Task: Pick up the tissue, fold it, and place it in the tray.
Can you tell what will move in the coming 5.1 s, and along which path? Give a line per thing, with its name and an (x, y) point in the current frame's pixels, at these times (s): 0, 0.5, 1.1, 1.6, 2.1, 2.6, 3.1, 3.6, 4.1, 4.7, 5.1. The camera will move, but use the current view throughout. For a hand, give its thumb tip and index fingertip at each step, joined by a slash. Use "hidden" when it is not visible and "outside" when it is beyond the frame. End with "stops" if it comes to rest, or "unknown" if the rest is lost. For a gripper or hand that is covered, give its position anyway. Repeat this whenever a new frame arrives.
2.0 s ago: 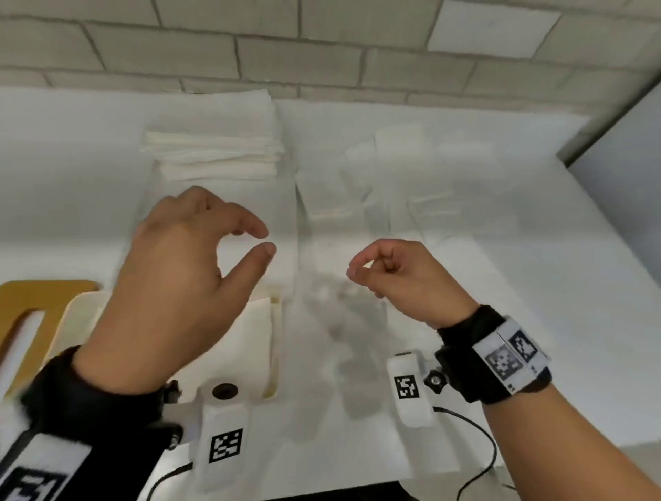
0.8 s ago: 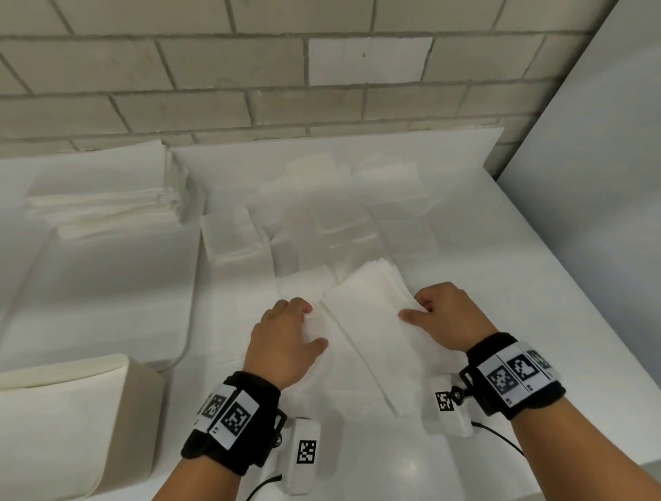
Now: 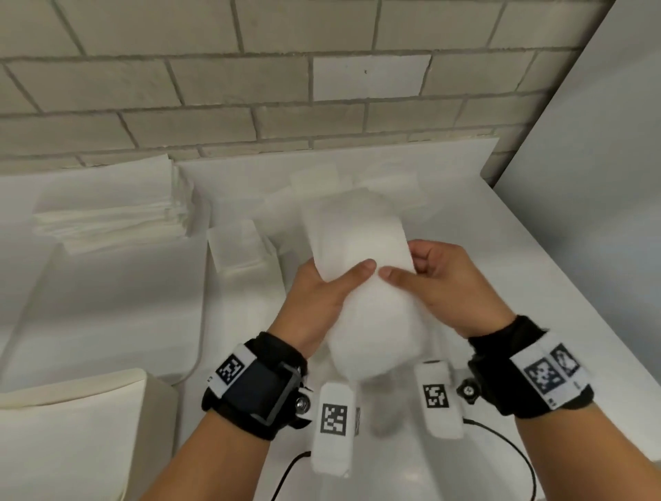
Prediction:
white tissue bundle: (367, 284) (346, 248) (338, 277) (338, 285) (332, 287) (334, 282) (332, 278) (309, 270) (83, 381) (9, 471) (32, 463)
left hand: (372, 265)/(369, 247) (356, 264)/(324, 222) (350, 281)/(334, 262) (306, 294)/(292, 269) (301, 305)/(281, 272) (297, 293)/(280, 266) (278, 283)/(291, 266) (244, 276)/(263, 265) outside outside outside
right hand: (385, 271)/(378, 257) (349, 277)/(345, 255) (337, 291)/(336, 277) (367, 291)/(368, 270) (367, 296)/(364, 276) (367, 286)/(368, 266) (373, 275)/(372, 250) (368, 264)/(357, 257) (142, 365)/(158, 344) (29, 466)/(54, 436) (33, 423)/(41, 411)

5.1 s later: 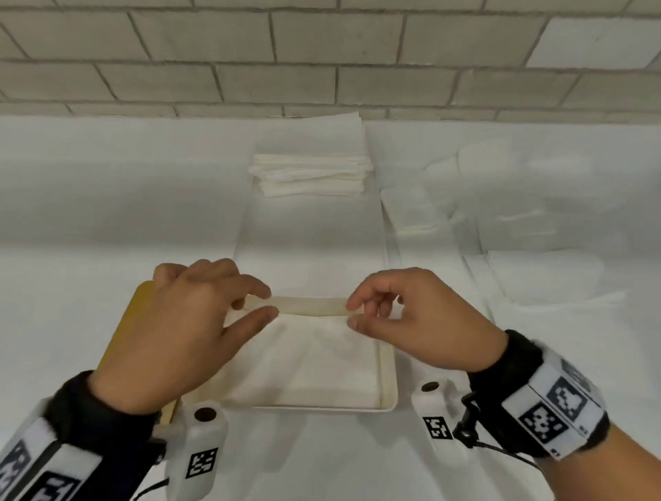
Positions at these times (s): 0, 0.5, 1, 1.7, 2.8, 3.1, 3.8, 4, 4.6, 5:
white tissue bundle: (542, 277) (542, 277) (524, 281) (568, 265) (581, 261) (521, 288) (541, 227) (541, 216) (508, 264) (519, 259)
left hand: (276, 311)/(270, 307) (532, 284)/(522, 268) (516, 300)/(483, 248) (564, 242)/(549, 236) (484, 247)/(488, 238) (506, 246)/(522, 259) (601, 208)/(575, 190) (553, 207)/(525, 179) (494, 271)/(471, 236) (488, 265)/(477, 229)
right hand: (346, 321)/(346, 313) (561, 282)/(565, 264) (544, 295)/(536, 265) (573, 262)/(551, 249) outside (548, 272)/(536, 274) (548, 283)/(540, 259) (593, 257)/(588, 240) (561, 274)/(560, 251) (574, 262)/(578, 247)

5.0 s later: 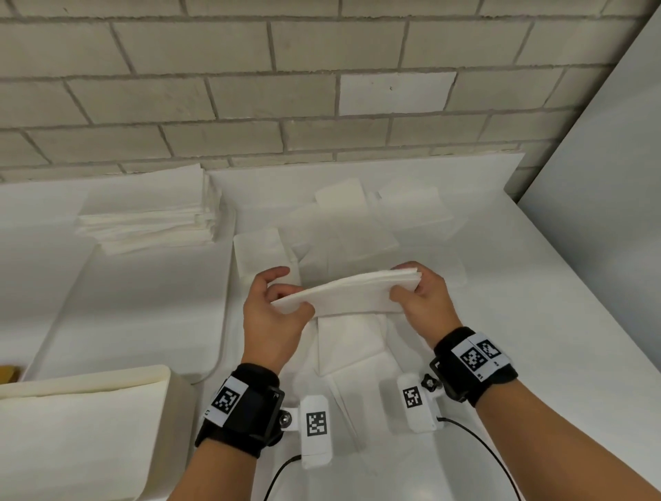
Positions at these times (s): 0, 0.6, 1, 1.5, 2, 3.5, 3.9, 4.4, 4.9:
white tissue bundle: (349, 294) (344, 294) (346, 279) (354, 270) (184, 370) (71, 445) stops
white tissue bundle: (370, 395) (370, 395) (370, 395) (370, 395) (370, 395) (370, 395) (370, 395) (368, 384) (361, 356)
left hand: (306, 307)/(289, 274) (306, 305)/(288, 279) (298, 297)/(298, 251) (303, 291)/(316, 264) (80, 386)/(88, 362) (293, 317)/(291, 305) (349, 321)/(313, 290) (346, 359)/(328, 358) (346, 351)/(320, 324)
right hand: (392, 293)/(388, 279) (384, 300)/(379, 280) (390, 282)/(405, 266) (404, 277)/(398, 257) (210, 387)/(207, 352) (354, 333)/(367, 310) (365, 324)/(373, 299) (373, 346)/(394, 339) (350, 357)/(345, 346)

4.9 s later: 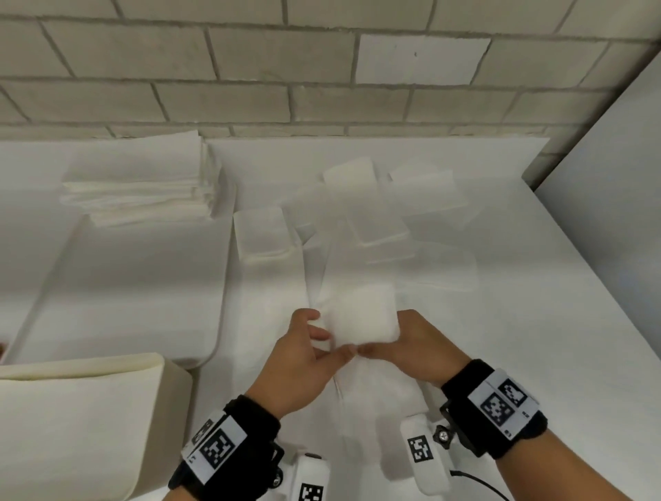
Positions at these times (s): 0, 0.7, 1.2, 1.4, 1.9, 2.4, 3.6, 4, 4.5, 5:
white tissue bundle: (367, 346) (315, 333) (335, 324) (348, 307) (330, 322) (318, 232) (348, 276) (370, 320) (346, 258) (341, 246)
left hand: (354, 343)/(326, 313) (294, 298)/(292, 288) (293, 302)/(296, 292) (301, 305)/(302, 301) (300, 266)/(322, 272) (321, 232)/(304, 202) (310, 289)/(289, 251) (337, 311)/(300, 254) (362, 267)/(345, 237) (364, 262)/(350, 240)
right hand: (357, 350)/(352, 337) (360, 283)/(392, 277) (390, 259)/(418, 275) (393, 256)/(404, 245) (342, 318)/(340, 292) (351, 309)/(348, 291) (396, 286)/(392, 264) (394, 293)/(383, 277) (365, 305)/(355, 271) (349, 292)/(339, 272)

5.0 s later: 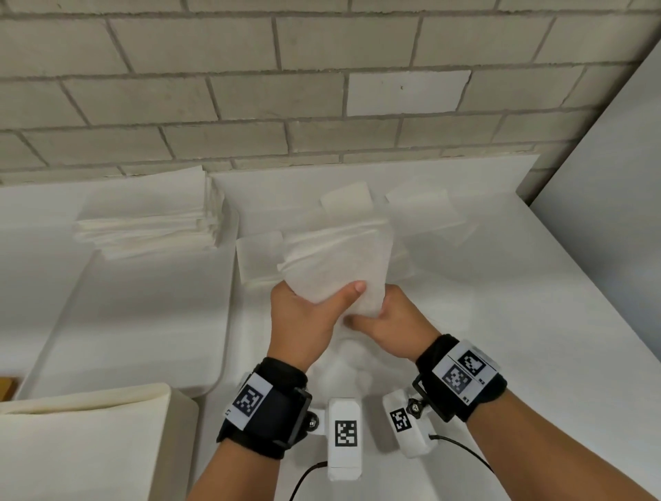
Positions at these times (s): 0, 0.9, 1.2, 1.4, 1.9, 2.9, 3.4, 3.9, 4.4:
white tissue bundle: (339, 271) (340, 270) (323, 264) (346, 266) (342, 291) (335, 290) (132, 403) (116, 445) (63, 465)
left hand: (359, 287)/(345, 267) (354, 286)/(339, 264) (325, 265)/(303, 246) (306, 271)/(287, 254) (312, 301)/(298, 281) (277, 294)/(286, 278) outside outside (106, 380)/(128, 361)
right hand: (347, 316)/(338, 297) (346, 300)/(340, 288) (359, 295)/(358, 285) (387, 267)/(392, 261) (384, 294)/(378, 282) (384, 297)/(385, 277) (149, 417)/(154, 384) (115, 463)/(131, 435) (178, 380)/(186, 379)

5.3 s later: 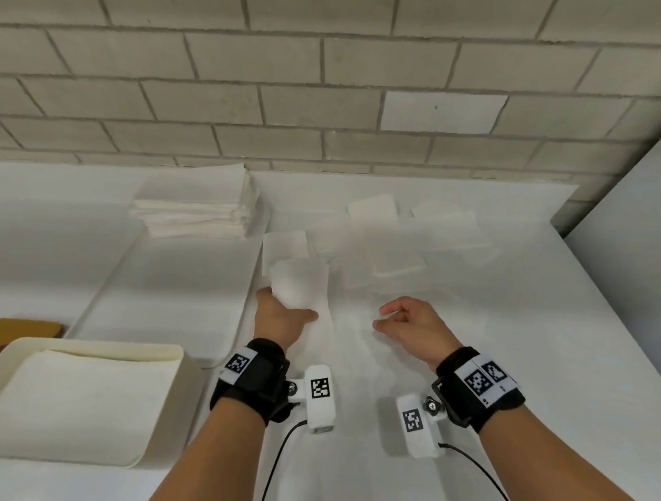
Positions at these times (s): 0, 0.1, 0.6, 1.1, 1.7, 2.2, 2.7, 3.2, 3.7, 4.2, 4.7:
white tissue bundle: (308, 305) (313, 309) (330, 332) (335, 330) (325, 303) (346, 299) (346, 295) (353, 290) (331, 271) (110, 381) (109, 402)
left hand: (317, 313)/(281, 290) (316, 317)/(304, 302) (303, 313)/(307, 305) (305, 286)/(321, 291) (320, 289)/(313, 273) (304, 307)/(297, 282) (302, 299)/(295, 275) (300, 294)/(291, 252) (266, 272)/(278, 257) (7, 363)/(20, 351) (0, 450)/(18, 415)
right hand: (374, 322)/(380, 313) (394, 309)/(415, 289) (393, 320)/(395, 312) (346, 306)/(339, 309) (329, 332)/(329, 311) (380, 310)/(376, 291) (389, 300)/(382, 282) (397, 292)/(422, 280) (382, 283)/(386, 264) (134, 384)/(143, 354) (127, 416)/(148, 384)

